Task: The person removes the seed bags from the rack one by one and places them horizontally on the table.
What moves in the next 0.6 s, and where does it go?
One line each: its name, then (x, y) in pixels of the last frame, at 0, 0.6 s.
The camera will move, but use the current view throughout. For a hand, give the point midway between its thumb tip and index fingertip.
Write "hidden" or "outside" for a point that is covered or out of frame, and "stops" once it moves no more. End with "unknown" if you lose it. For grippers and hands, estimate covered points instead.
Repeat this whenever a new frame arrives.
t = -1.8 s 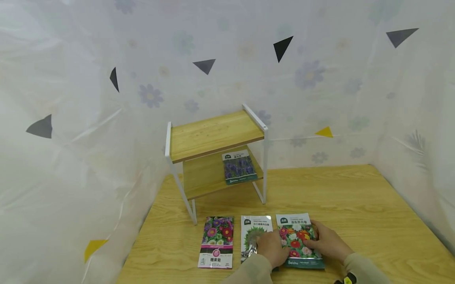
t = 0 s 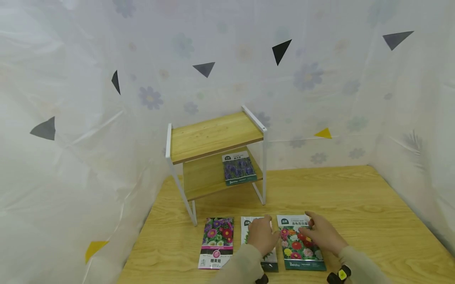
left hand: (278, 227) (247, 188)
right hand: (303, 221) (273, 203)

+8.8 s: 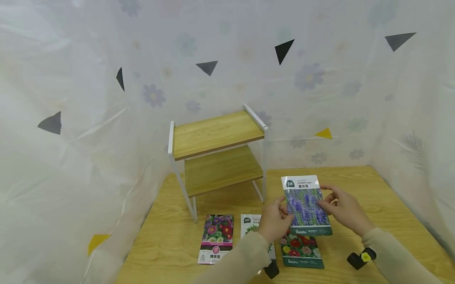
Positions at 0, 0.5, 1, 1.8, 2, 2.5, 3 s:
lavender seed packet: (306, 205) (321, 217) (332, 229) (342, 238) stops
left hand: (292, 206) (308, 217) (320, 227) (335, 245) (334, 248) stops
right hand: (320, 193) (332, 206) (342, 217) (351, 227) (351, 229) stops

